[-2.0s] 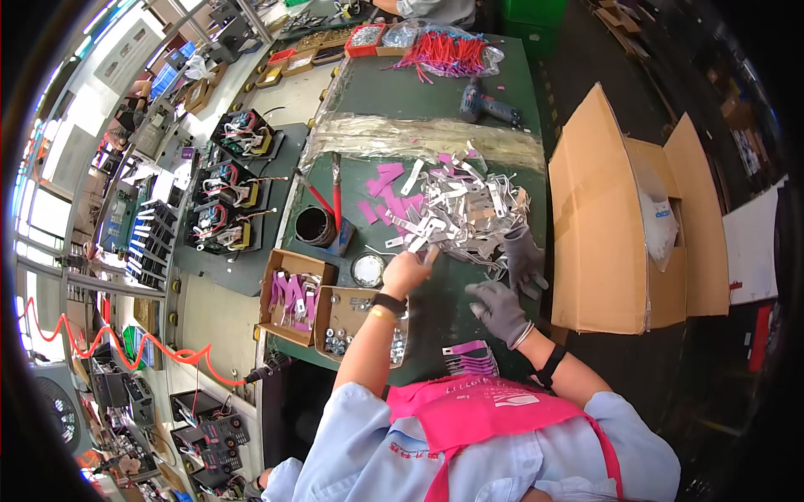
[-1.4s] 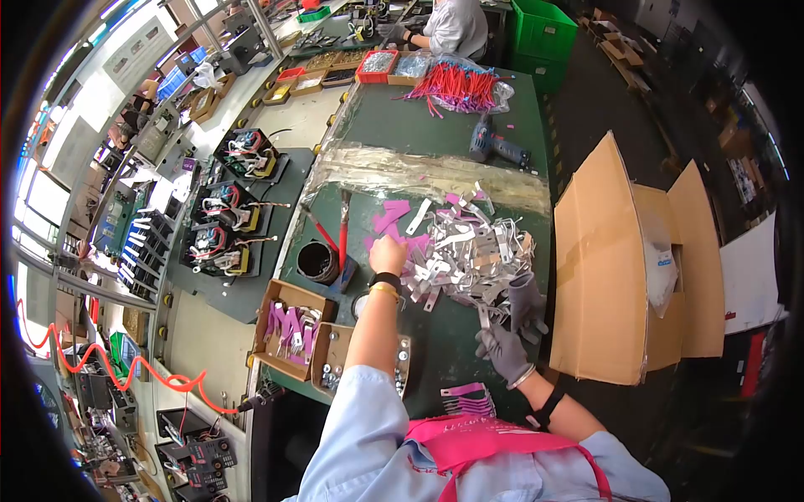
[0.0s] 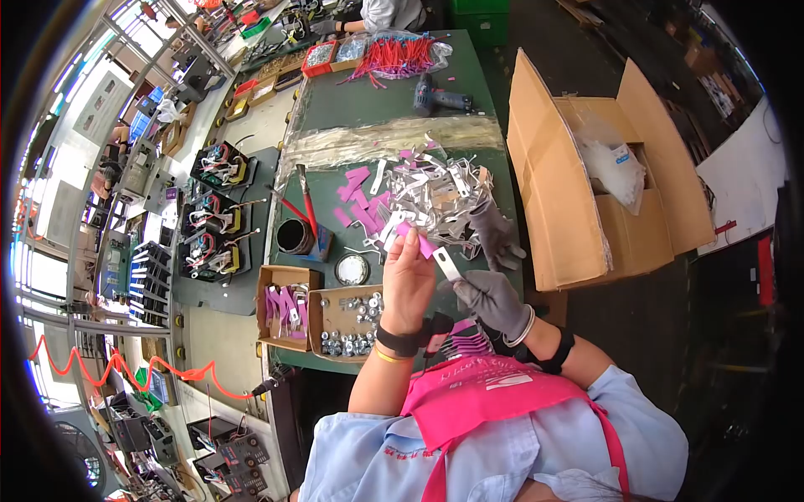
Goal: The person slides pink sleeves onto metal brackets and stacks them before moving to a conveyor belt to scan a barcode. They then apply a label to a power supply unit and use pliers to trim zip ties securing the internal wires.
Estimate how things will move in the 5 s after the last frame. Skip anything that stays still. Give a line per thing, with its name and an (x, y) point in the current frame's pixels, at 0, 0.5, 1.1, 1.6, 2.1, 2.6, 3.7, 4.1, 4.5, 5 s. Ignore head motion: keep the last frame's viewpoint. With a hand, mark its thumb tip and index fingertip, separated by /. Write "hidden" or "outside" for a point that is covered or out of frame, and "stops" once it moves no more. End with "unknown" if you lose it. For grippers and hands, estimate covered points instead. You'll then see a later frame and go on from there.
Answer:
bent metal bracket: (448, 266) (456, 271) (454, 274) (466, 276) (445, 281) (442, 311) (446, 306) (452, 306) (449, 310) (438, 319)
pink sleeve: (416, 240) (421, 245) (443, 264) (463, 276) (454, 285) (447, 311) (447, 305) (453, 304) (449, 310) (442, 317)
metal bracket with pink sleeve: (461, 325) (461, 325) (461, 325) (461, 325) (461, 325) (461, 325) (454, 321) (449, 318) (450, 314) (439, 322)
left hand: (409, 235)/(408, 232) (425, 248)/(422, 236) (450, 276)/(448, 266) (479, 287)/(474, 269) (475, 291)/(458, 267) (378, 262)/(368, 253) (439, 312)/(438, 308) (446, 314)/(445, 312) (450, 318)/(444, 313) (428, 301)/(421, 294)
right hand: (457, 285)/(446, 289) (460, 286)/(445, 297) (462, 283)/(454, 287) (520, 253)/(474, 253) (467, 276)/(460, 262) (455, 309)/(453, 309) (470, 307)/(462, 292) (465, 301)/(460, 289) (464, 309)/(457, 296) (459, 321)/(460, 314)

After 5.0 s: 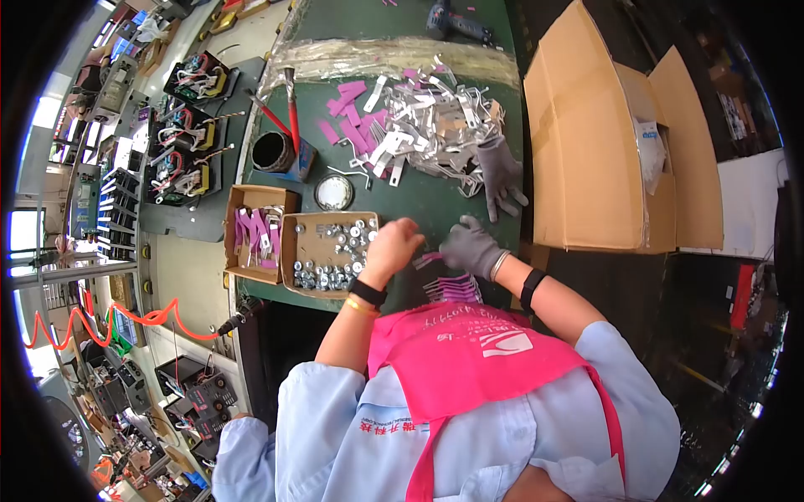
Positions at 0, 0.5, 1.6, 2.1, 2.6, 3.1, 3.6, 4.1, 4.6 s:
bent metal bracket: (428, 259) (436, 281) (446, 268) (446, 268) hidden hidden hidden hidden hidden
pink sleeve: (432, 257) (442, 280) (449, 268) (449, 268) hidden hidden hidden hidden hidden
metal bracket with pink sleeve: (428, 262) (437, 285) (448, 272) (448, 272) hidden hidden hidden hidden hidden
bent metal bracket: hidden (380, 140) (481, 197) (475, 186) (475, 200) (476, 200) (471, 197) (502, 206) (501, 217)
pink sleeve: hidden hidden (342, 124) (367, 129) (435, 165) (444, 170) (446, 174) (505, 210) (506, 224)
left hand: (421, 238)/(412, 229) (378, 160)/(375, 160) (365, 134)/(351, 133) (376, 127)/(377, 136) (428, 165)/(433, 168) (434, 170)/(439, 174) (446, 181)/(444, 183) (501, 227)/(495, 214) (505, 242)/(502, 230)
right hand: (449, 263)/(450, 255) (447, 279)/(450, 271) (486, 199)/(476, 199) (478, 190)/(467, 191) (481, 203)/(473, 211) (482, 206)/(474, 212) (475, 207)/(475, 200) (537, 196)/(513, 166) (568, 192)/(520, 177)

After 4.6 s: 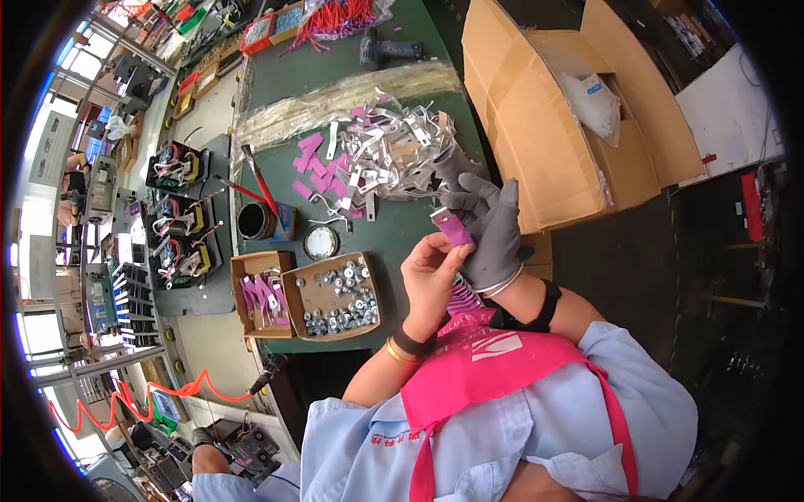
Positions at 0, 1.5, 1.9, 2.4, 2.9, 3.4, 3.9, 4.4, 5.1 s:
bent metal bracket: (450, 227) (426, 287) (429, 283) (429, 283) (429, 283) hidden hidden hidden hidden
pink sleeve: (456, 232) (433, 286) (433, 282) (433, 282) (433, 282) hidden hidden hidden hidden
bent metal bracket: hidden (350, 188) (407, 213) (446, 210) (430, 194) (395, 222) (408, 228) (385, 227) (398, 247)
pink sleeve: hidden hidden hidden (300, 161) (312, 161) (349, 196) (365, 203) (343, 210) (413, 247)
left hand: (465, 248)/(458, 237) (351, 202)/(343, 202) (412, 247)/(402, 240) (318, 164)/(305, 170) (325, 162)/(322, 167) (355, 192)/(356, 203) (377, 202)/(374, 202) (363, 214)/(360, 209) (445, 258)/(436, 242)
right hand: (512, 180)/(464, 182) (430, 282)/(421, 274) (410, 221)/(405, 222) (451, 208)/(445, 210) (436, 194)/(428, 198) (399, 226)/(390, 226) (406, 227)/(401, 227) (418, 241)/(412, 201) (458, 234)/(430, 181)

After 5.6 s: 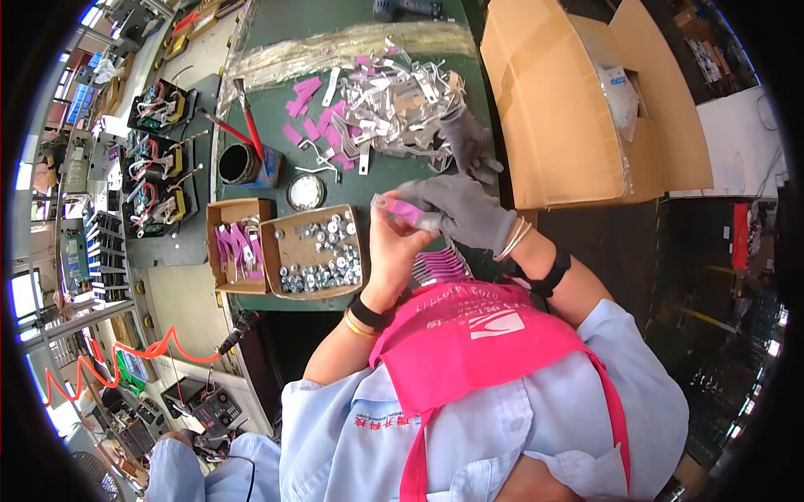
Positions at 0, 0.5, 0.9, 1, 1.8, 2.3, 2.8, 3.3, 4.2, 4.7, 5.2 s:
bent metal bracket: (402, 210) (414, 255) (418, 249) (418, 249) (418, 249) hidden hidden hidden hidden hidden hidden
pink sleeve: (404, 211) (421, 256) (424, 250) (424, 250) (424, 250) hidden hidden hidden hidden hidden hidden
bent metal bracket: hidden hidden (338, 130) (343, 136) (372, 191) (420, 159) (433, 173) (457, 178) (473, 173) (475, 182) (467, 183)
pink sleeve: hidden hidden hidden hidden hidden hidden (344, 146) (352, 147) (344, 162) (330, 168) (327, 172)
bent metal bracket: hidden hidden (343, 134) (348, 140) (364, 178) (388, 187) stops
left hand: (437, 228)/(409, 194) (340, 216)/(329, 201) (345, 147)/(338, 147) (362, 160)/(350, 161) (370, 191)/(368, 199) (349, 155)/(345, 145) (356, 168)/(354, 167) (356, 162)/(355, 161) (351, 155)/(343, 153) (337, 162)/(332, 165) (333, 167)/(332, 166)
right hand: (420, 217)/(406, 198) (427, 254)/(426, 251) (426, 243)/(417, 235) (427, 236)/(419, 227) (386, 189)/(373, 180) (425, 172)/(427, 168) (439, 182)/(439, 178) (461, 191)/(461, 189) (472, 189)/(471, 185) (476, 189)/(472, 189) (471, 189)/(466, 189)

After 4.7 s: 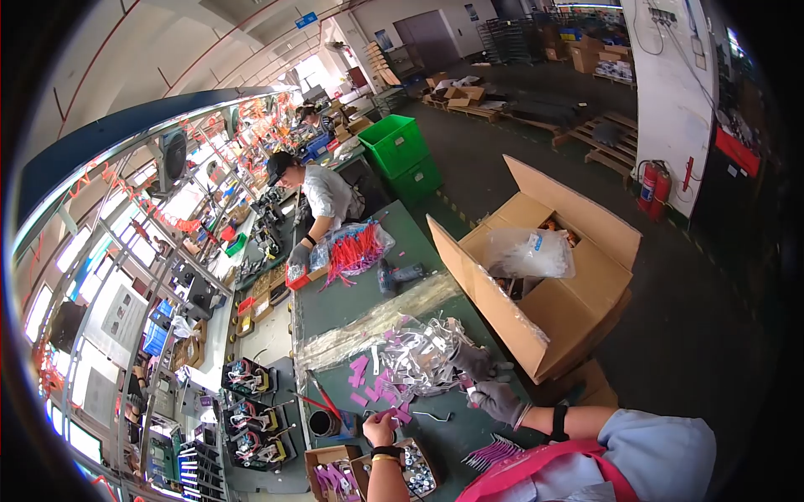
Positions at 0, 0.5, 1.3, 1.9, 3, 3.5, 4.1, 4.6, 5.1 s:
bent metal bracket: (471, 392) (467, 394) (465, 397) (452, 399) (437, 410) (434, 411) (435, 409) (428, 410) (465, 451)
pink sleeve: (388, 415) (388, 418) (417, 421) (406, 415) (408, 411) (400, 409) (435, 407) (436, 410) (470, 450)
left hand: (391, 410)/(389, 413) (391, 414)/(391, 413) (423, 420)/(415, 419) (412, 411)/(403, 408) (411, 405)/(400, 403) (413, 404)/(398, 402) (446, 406)/(435, 399) (454, 411)/(437, 400) (408, 438)/(401, 429)
right hand: (472, 395)/(473, 396) (471, 397)/(470, 398) (469, 399)/(470, 402) (462, 404)/(463, 406) (449, 413)/(455, 414) (448, 415)/(454, 419) (456, 384)/(449, 369) (440, 392)/(433, 385) (470, 446)/(472, 445)

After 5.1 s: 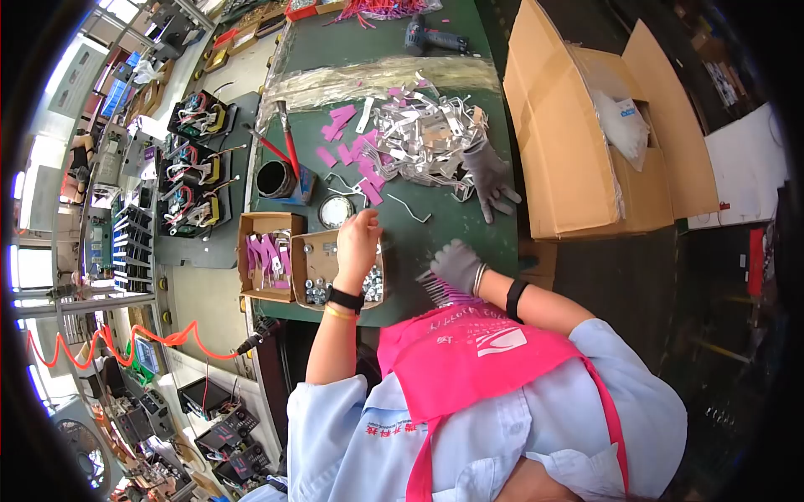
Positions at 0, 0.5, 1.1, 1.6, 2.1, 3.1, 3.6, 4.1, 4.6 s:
bent metal bracket: (410, 208) (401, 194) (440, 175) (445, 206) (444, 216) (432, 221) (412, 244) (417, 260) (399, 264)
pink sleeve: (371, 192) (370, 191) (381, 180) (392, 179) (390, 180) (390, 193) (380, 208) (401, 221) (414, 239)
left hand: (378, 231)/(374, 216) (369, 187)/(351, 189) (379, 176)/(366, 174) (387, 171)/(378, 172) (387, 172)/(375, 172) (407, 191)/(386, 172) (406, 200)/(396, 182) (424, 219)/(411, 196) (433, 248)/(429, 215)
right hand: (438, 270)/(440, 268) (416, 220)/(414, 208) (447, 212)/(451, 209) (457, 227)/(457, 224) (456, 232)/(454, 232) (454, 235)/(458, 231) (452, 247)/(457, 245) (443, 260)/(449, 242) (445, 278)/(445, 211)

